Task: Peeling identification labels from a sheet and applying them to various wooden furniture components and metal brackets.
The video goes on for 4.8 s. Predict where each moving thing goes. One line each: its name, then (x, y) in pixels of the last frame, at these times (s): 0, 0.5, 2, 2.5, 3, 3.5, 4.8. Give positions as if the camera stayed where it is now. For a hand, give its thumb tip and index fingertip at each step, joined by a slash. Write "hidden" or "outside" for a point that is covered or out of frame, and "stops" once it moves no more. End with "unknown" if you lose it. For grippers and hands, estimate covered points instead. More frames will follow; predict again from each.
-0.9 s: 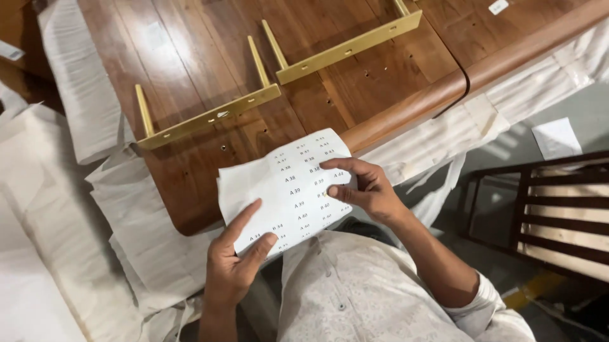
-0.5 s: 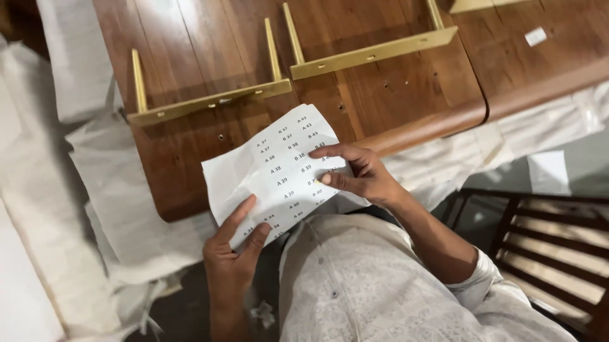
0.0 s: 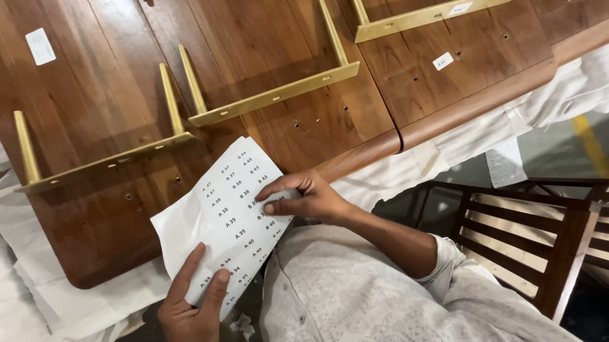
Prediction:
white printed label sheets: (224, 223) (255, 186) (267, 194) (260, 197) (259, 198) (261, 199) (256, 212)
gold metal bracket with two legs: (276, 95) (276, 95) (276, 95) (276, 95) (276, 95) (276, 95) (288, 80)
small white label sticker: hidden hidden (300, 100) (298, 85) (293, 91) (295, 88) (304, 76)
left hand: (224, 271)/(204, 249) (237, 242)/(211, 211) (256, 246)/(232, 213) (250, 247)/(225, 216) (248, 247)/(224, 216) (248, 249)/(225, 216) (244, 268)/(220, 235)
right hand: (269, 211)/(260, 200) (301, 172)/(294, 156) (309, 104)/(313, 96) (310, 83)/(311, 80) (304, 90)/(305, 88) (304, 85)/(309, 75) (326, 74)/(312, 70)

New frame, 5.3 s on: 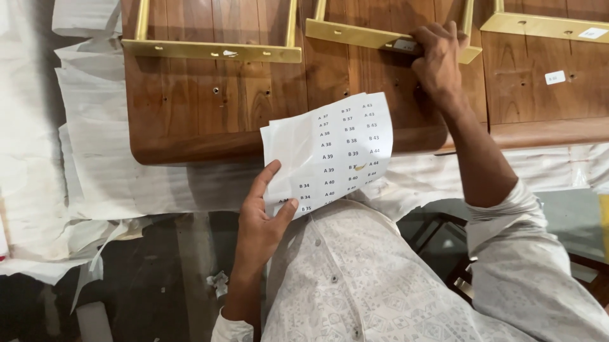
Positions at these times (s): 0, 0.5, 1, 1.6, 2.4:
white printed label sheets: (328, 153) (328, 118) (320, 144) (325, 134) (331, 126)
left hand: (297, 200)/(281, 162) (315, 189)/(304, 153) (315, 197)/(308, 158) (325, 204)/(315, 161) (328, 200)/(319, 158)
right hand: (426, 54)/(415, 39) (336, 172)/(323, 161) (327, 185)/(318, 164) (324, 194)/(315, 175) (325, 189)/(322, 174)

